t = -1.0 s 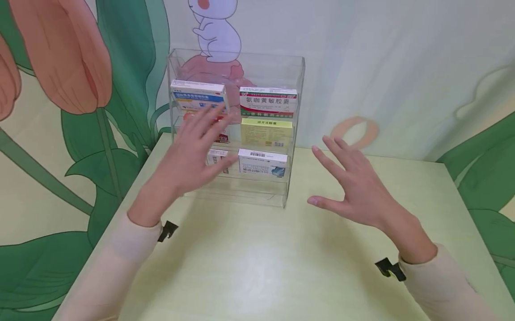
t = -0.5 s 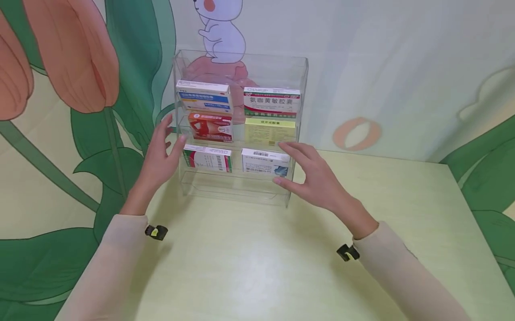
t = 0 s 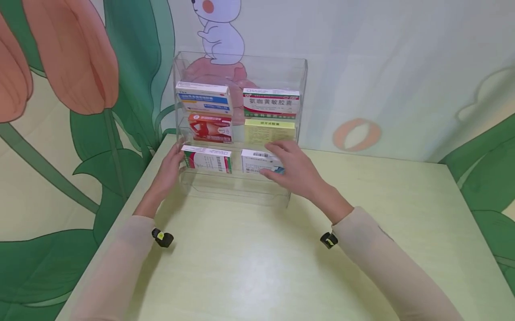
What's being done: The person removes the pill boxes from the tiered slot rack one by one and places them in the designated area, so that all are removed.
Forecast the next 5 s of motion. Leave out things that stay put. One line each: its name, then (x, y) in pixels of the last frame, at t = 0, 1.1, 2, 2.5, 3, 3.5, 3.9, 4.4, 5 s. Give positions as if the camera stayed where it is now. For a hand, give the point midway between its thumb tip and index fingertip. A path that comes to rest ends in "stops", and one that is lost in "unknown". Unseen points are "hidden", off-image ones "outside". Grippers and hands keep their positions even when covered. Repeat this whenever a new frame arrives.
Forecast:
white and blue pill box: (263, 162) (262, 163) (296, 140) (328, 135) (329, 155) (322, 168) (319, 171) stops
right hand: (263, 160) (269, 161) (310, 145) (334, 143) (333, 160) (326, 172) stops

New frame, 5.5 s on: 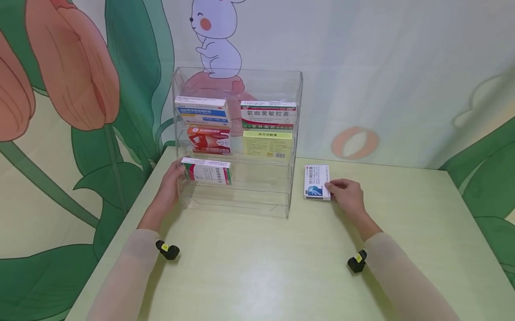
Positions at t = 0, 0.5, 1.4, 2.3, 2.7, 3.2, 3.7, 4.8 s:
white pill box with pink and green ends: (207, 171) (207, 171) (207, 171) (207, 171) (207, 170) (209, 169) (216, 166) (283, 148)
right hand: (323, 181) (322, 183) (284, 149) (210, 170) (214, 170) (220, 171) (229, 167) (298, 154)

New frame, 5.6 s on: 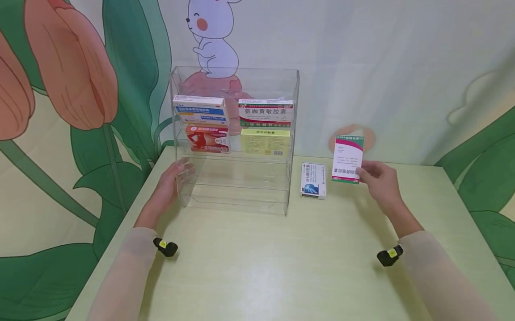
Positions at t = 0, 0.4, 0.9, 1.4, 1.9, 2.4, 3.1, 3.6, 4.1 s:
white pill box with pink and green ends: (348, 160) (348, 175) (346, 179) (344, 182) stops
right hand: (350, 165) (351, 178) (349, 181) stops

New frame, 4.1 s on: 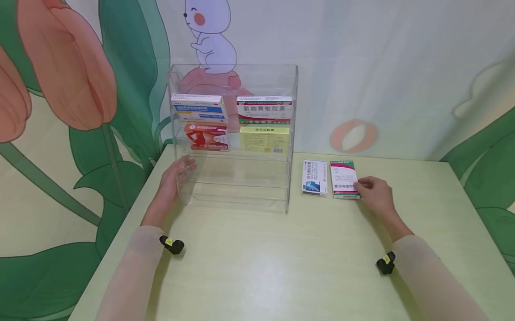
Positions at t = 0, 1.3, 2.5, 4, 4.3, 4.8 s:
yellow pill box: (265, 139) (265, 139) (263, 139) (295, 111) (347, 118) (381, 154)
right hand: (349, 181) (266, 136) (263, 137) (308, 113) (353, 116) (382, 153)

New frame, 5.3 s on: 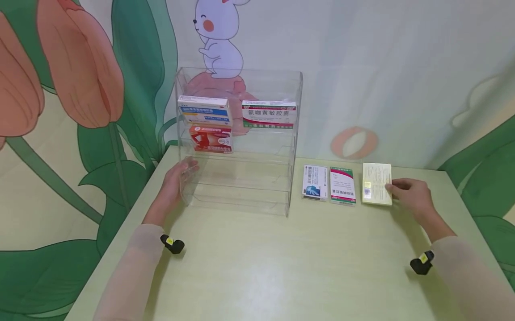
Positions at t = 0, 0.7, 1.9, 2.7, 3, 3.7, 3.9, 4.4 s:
right hand: (379, 181) (377, 186) (373, 178) (292, 130) (252, 138) (221, 143) (218, 141) (217, 142)

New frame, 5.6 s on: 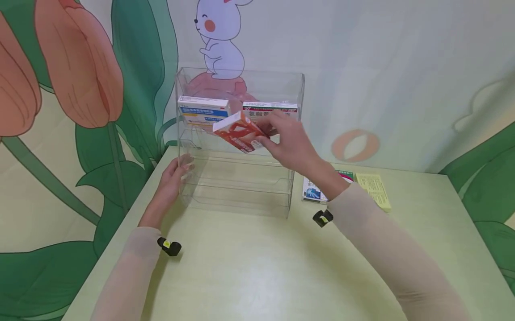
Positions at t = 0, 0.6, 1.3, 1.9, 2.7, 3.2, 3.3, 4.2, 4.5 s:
red pill box: (240, 132) (316, 153) (328, 192) (315, 218) (315, 222) stops
right hand: (256, 136) (323, 154) (333, 192) (320, 217) (320, 221) (321, 185) (319, 168) (276, 110) (273, 113)

